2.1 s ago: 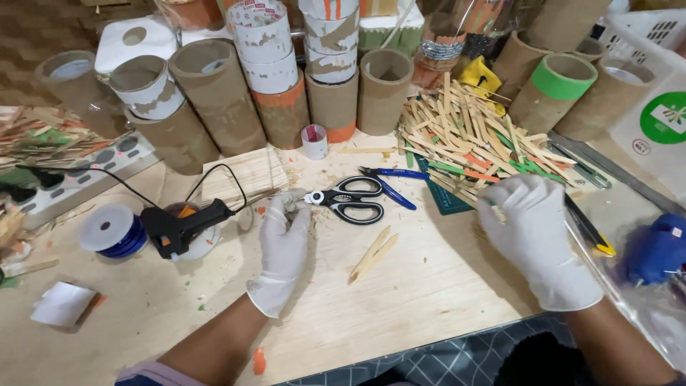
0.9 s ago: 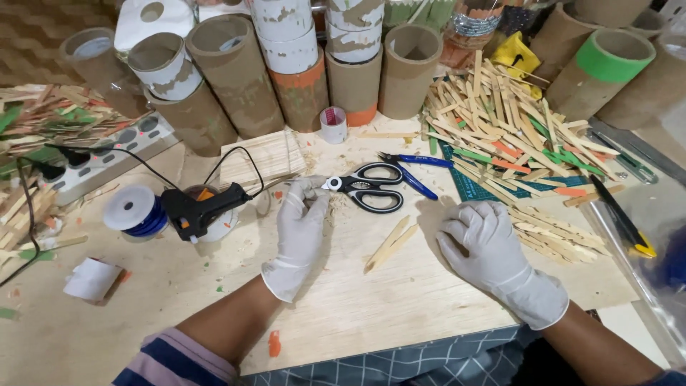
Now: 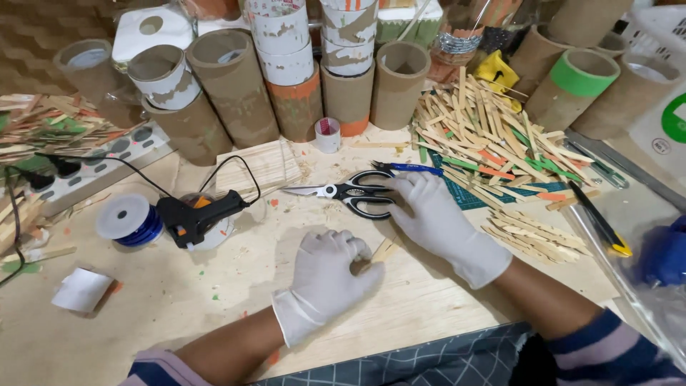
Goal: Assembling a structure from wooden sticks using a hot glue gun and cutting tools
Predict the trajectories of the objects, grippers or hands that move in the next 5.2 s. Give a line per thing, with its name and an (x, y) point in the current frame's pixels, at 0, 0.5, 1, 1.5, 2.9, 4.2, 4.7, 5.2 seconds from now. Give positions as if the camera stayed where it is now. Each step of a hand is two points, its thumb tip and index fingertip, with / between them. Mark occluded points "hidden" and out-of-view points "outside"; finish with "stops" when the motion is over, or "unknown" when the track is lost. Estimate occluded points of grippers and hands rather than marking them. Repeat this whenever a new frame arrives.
black and white scissors: (346, 192) (349, 190) (403, 141) (400, 172) (381, 188) (382, 191) stops
pointed wooden craft stick: (381, 251) (371, 248) (374, 230) (345, 104) (378, 119) (375, 121) (375, 120) (370, 119)
left hand: (380, 263)/(364, 260) (362, 265)/(360, 258) (352, 248)/(350, 242) (348, 150)/(346, 138) (358, 164)/(362, 169) stops
right hand: (388, 212)/(386, 192) (368, 196)/(373, 179) (399, 163)/(405, 143) (376, 203)/(385, 182) (373, 217)/(379, 221) (376, 220)/(387, 220) (376, 222)/(392, 230) (375, 223)/(393, 224)

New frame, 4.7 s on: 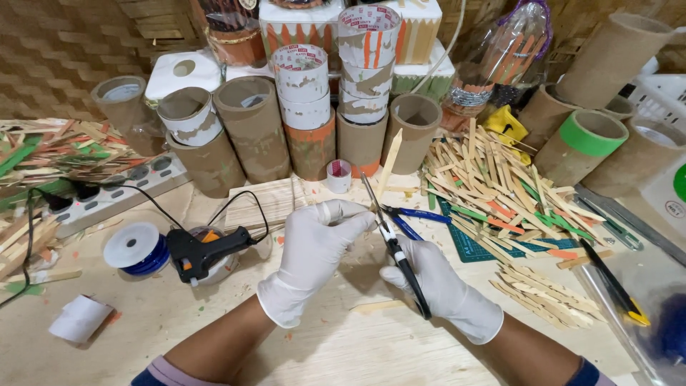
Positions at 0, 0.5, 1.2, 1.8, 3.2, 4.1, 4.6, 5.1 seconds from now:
pointed wooden craft stick: (387, 170) (381, 170) (381, 169) (385, 171) (386, 183) (374, 194) (374, 195) (377, 200)
right hand: (383, 274)/(399, 281) (381, 273)/(399, 273) (383, 270)/(396, 275) (379, 269)/(398, 272) (385, 259)/(396, 258) (388, 268)/(393, 267) (388, 270)/(394, 267) (392, 274)/(396, 273)

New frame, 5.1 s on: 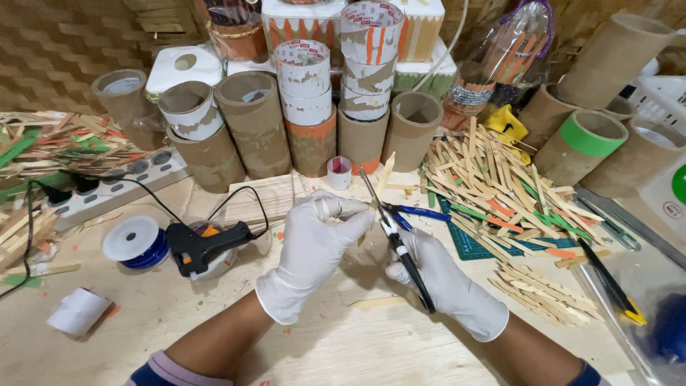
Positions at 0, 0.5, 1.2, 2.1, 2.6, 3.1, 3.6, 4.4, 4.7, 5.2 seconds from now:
pointed wooden craft stick: (376, 195) (373, 196) (375, 199) (376, 200) (374, 200) (365, 223) (360, 228) (363, 232) stops

